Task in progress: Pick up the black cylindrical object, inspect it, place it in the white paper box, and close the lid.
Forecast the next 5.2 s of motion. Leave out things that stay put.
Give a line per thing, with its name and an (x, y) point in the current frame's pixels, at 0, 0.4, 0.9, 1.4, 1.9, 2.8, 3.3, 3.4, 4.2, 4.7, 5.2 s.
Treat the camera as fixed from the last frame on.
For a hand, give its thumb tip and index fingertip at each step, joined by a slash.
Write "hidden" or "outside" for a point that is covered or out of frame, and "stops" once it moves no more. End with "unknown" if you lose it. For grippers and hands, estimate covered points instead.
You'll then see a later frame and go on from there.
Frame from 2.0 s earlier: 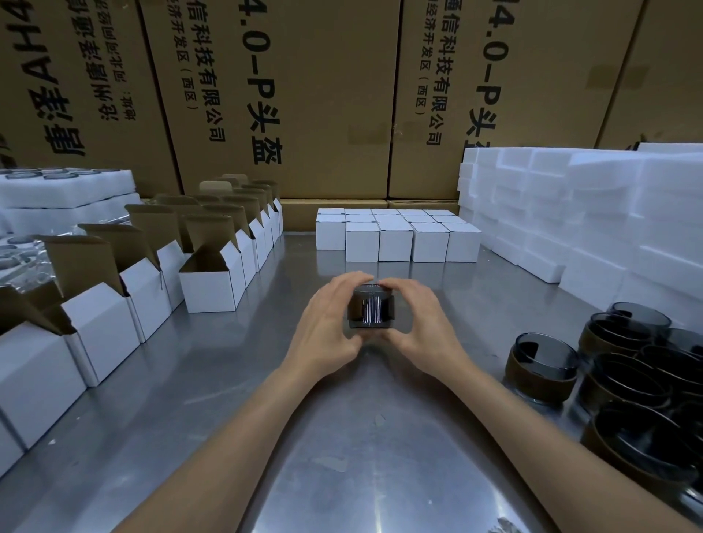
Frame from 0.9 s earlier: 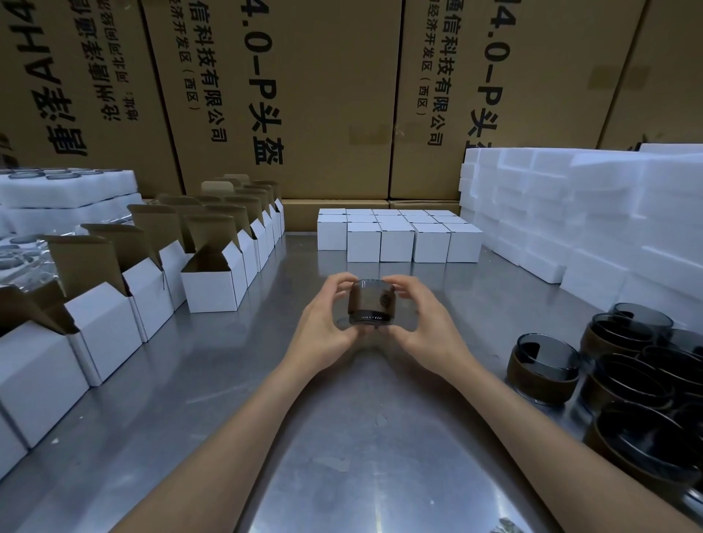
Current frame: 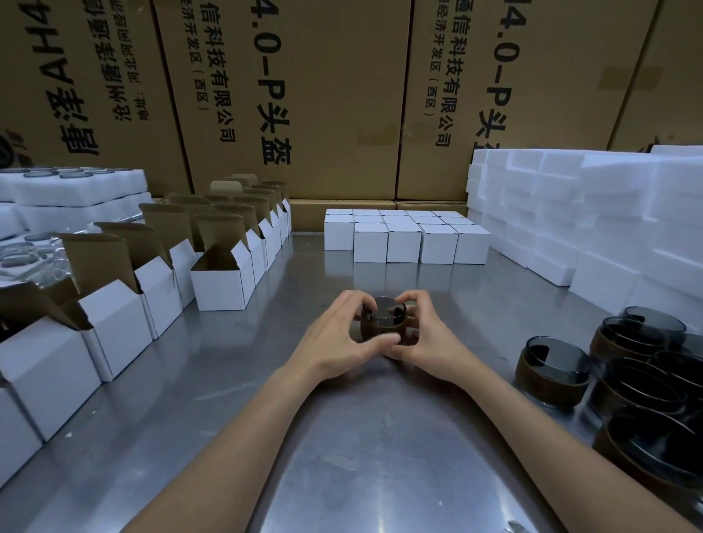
dark glass cup with brown sleeve: (383, 321) (378, 325) (377, 328) (382, 333) (382, 333) (382, 333) (375, 268) (375, 259) (370, 288) (376, 288) hidden
small white paper box: (223, 279) (220, 277) (301, 267) (348, 291) (368, 295) (364, 299) (371, 306) (374, 306) (374, 306) (374, 306) (368, 309)
left hand: (397, 337)/(378, 313) (275, 273)/(250, 255) (342, 274)/(327, 263) (341, 252)/(316, 234) (346, 271)/(338, 247) (338, 277)/(346, 254) (348, 275)/(352, 254) (353, 276)/(359, 256) (348, 281)/(353, 251) (328, 265)/(339, 247) (344, 284)/(358, 278)
right hand: (380, 349)/(395, 302) (375, 324)/(389, 304) (385, 314)/(389, 309) (396, 292)/(394, 283) (387, 286)/(382, 263) (389, 292)/(384, 290) (380, 264)/(381, 269) (371, 251)/(372, 256) (373, 279)/(383, 294) (395, 281)/(396, 262) (389, 284)/(387, 277)

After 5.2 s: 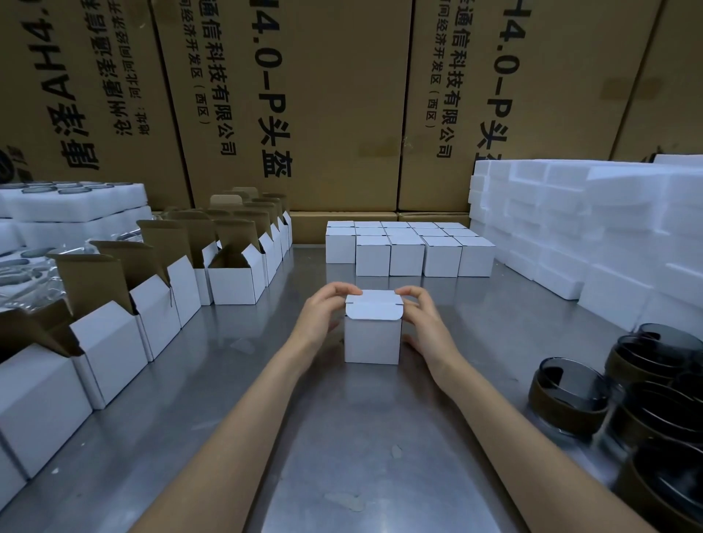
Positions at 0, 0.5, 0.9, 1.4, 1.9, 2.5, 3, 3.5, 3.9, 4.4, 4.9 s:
small white paper box: (372, 329) (371, 329) (369, 330) (365, 325) (325, 281) (335, 257) stops
dark glass cup with brown sleeve: (569, 398) (569, 398) (569, 398) (569, 398) (569, 398) (569, 398) (569, 398) (569, 398) (569, 398) (567, 397) (488, 366)
left hand: (347, 302)/(362, 296) (367, 302)/(362, 288) (357, 294)/(363, 296) (371, 331)/(356, 288) (326, 288)/(304, 268) (334, 265)/(316, 258) (335, 264)/(322, 255) (334, 279)/(331, 261) (352, 307)/(365, 300) (350, 328)/(368, 326) (364, 334)/(379, 331)
right hand: (393, 301)/(392, 295) (385, 298)/(392, 290) (387, 299)/(391, 296) (384, 299)/(384, 292) (405, 294)/(409, 285) (395, 270)/(408, 250) (400, 271)/(409, 253) (409, 279)/(417, 264) (400, 316)/(405, 303) (443, 338)/(465, 323) (396, 334)/(408, 321)

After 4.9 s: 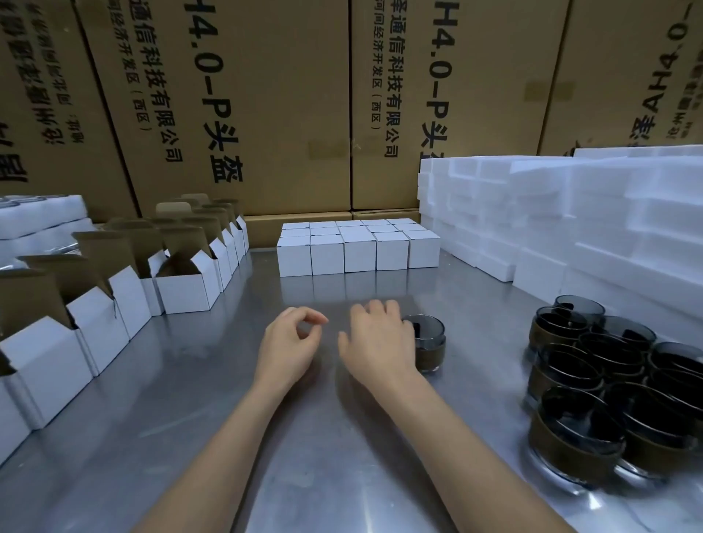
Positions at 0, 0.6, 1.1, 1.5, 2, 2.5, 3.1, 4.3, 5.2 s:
dark glass cup with brown sleeve: (424, 344) (343, 328) (332, 328) (333, 327) (335, 319) (333, 320) (328, 326) (330, 318) (333, 317)
left hand: (315, 328)/(328, 324) (338, 350)/(334, 310) (326, 354)/(325, 313) (332, 351)/(325, 308) (329, 351)/(326, 291) (334, 326)/(323, 314) (324, 315)/(322, 326) (324, 340)/(317, 299) (333, 341)/(327, 294)
right hand: (344, 324)/(355, 311) (368, 307)/(358, 298) (344, 339)/(344, 313) (335, 353)/(341, 307) (336, 342)/(344, 301) (345, 312)/(338, 313) (334, 319)/(334, 333) (339, 340)/(336, 288) (334, 339)/(335, 290)

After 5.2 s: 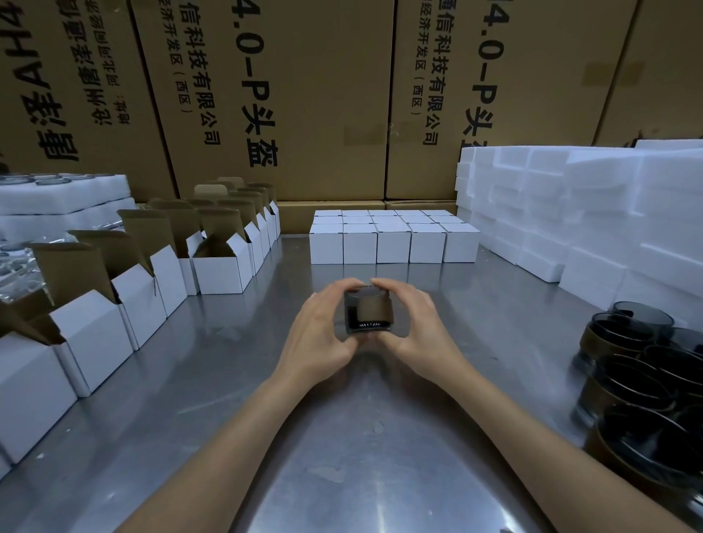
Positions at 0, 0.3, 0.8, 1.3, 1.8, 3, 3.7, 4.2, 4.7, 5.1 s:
dark glass cup with brown sleeve: (368, 309) (365, 312) (361, 317) (365, 325) (363, 331) (358, 340) (358, 340) (358, 340) (357, 341) (361, 267)
small white paper box: (222, 266) (222, 266) (222, 266) (222, 266) (221, 265) (350, 291) (358, 297) (354, 302) (353, 302) (359, 313)
left hand: (368, 333)/(363, 285) (370, 338)/(358, 287) (367, 338)/(350, 297) (380, 348)/(355, 313) (271, 272)/(254, 262) (338, 246)/(334, 232) (328, 274)/(338, 257) (320, 281)/(337, 255) (321, 280)/(336, 254) (329, 282)/(344, 257)
right hand: (368, 332)/(372, 281) (372, 335)/(375, 291) (361, 335)/(373, 289) (362, 353)/(378, 306) (373, 307)/(373, 303) (388, 285)/(386, 294) (395, 278)/(378, 294) (387, 277)/(385, 286) (349, 337)/(352, 340) (368, 267)/(363, 264)

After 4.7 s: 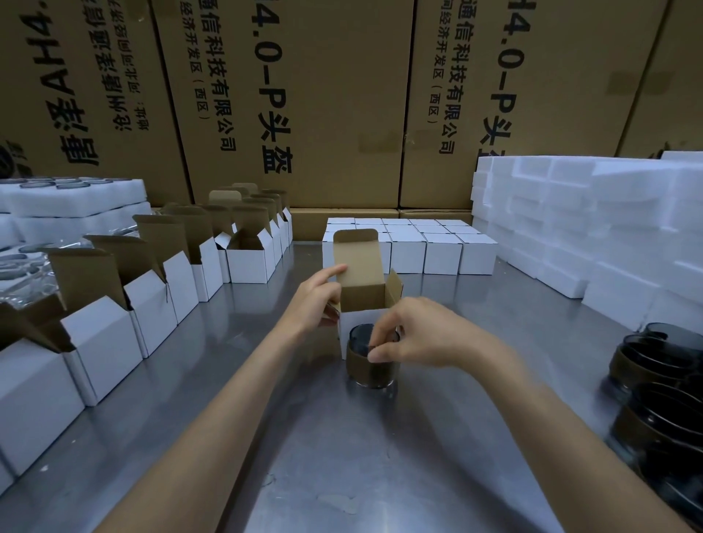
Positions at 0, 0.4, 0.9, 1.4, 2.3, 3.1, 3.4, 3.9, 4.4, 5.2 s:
dark glass cup with brown sleeve: (371, 356) (376, 279) (369, 309) (378, 309) hidden hidden hidden hidden hidden hidden
small white paper box: (367, 314) (373, 326) (374, 331) (375, 331) (382, 331) (380, 331) (385, 319) (478, 277) (482, 265) (487, 265)
left hand: (335, 290)/(351, 264) (343, 294)/(359, 268) (343, 295)/(364, 267) (328, 272)/(337, 251) (366, 306)/(373, 300) (370, 306)/(377, 298) (356, 272)/(384, 283) (336, 285)/(329, 270) (336, 274)/(330, 257) (328, 290)/(344, 282)
right hand: (363, 353)/(367, 356) (384, 280)/(380, 276) (377, 299)/(373, 313) (424, 280)/(414, 265) (387, 294)/(384, 295) (380, 309)/(379, 299) (362, 321)/(386, 290) (469, 275)/(495, 262) (475, 260)/(499, 250) (467, 285)/(475, 277)

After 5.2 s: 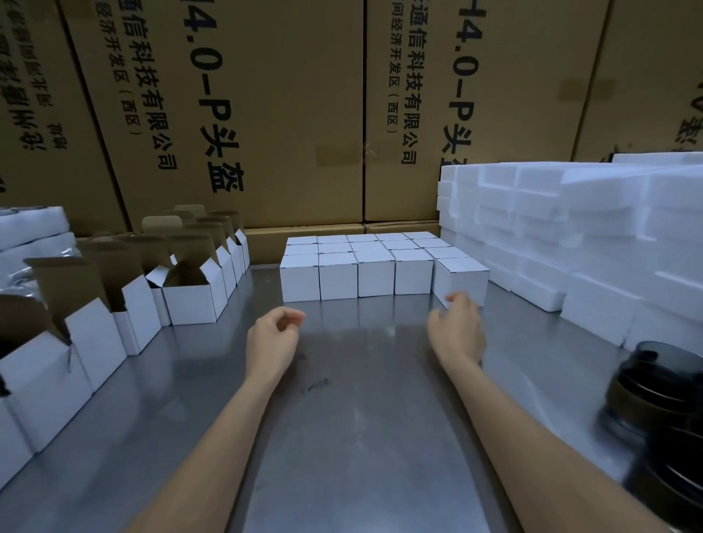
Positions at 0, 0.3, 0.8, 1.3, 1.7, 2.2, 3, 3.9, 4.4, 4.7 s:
dark glass cup with brown sleeve: (693, 484) (693, 484) outside (549, 438) (429, 418) (412, 401) (373, 397) (366, 411) (366, 397) (367, 400)
left hand: (287, 329)/(305, 318) (292, 364)/(315, 356) (295, 396)/(323, 393) (298, 396)/(328, 392) (314, 398)/(334, 397) (383, 423)/(367, 400) (349, 407)/(348, 362) (355, 423)/(353, 371) (361, 422)/(346, 338) (371, 414)/(350, 362)
right hand: (444, 309)/(450, 299) (417, 354)/(417, 339) (501, 391)/(524, 375) (411, 379)/(428, 362) (374, 336)/(359, 318) (443, 357)/(421, 351) (404, 356)/(387, 365) (369, 426)/(369, 365) (368, 402)/(370, 374) (387, 376)/(373, 397)

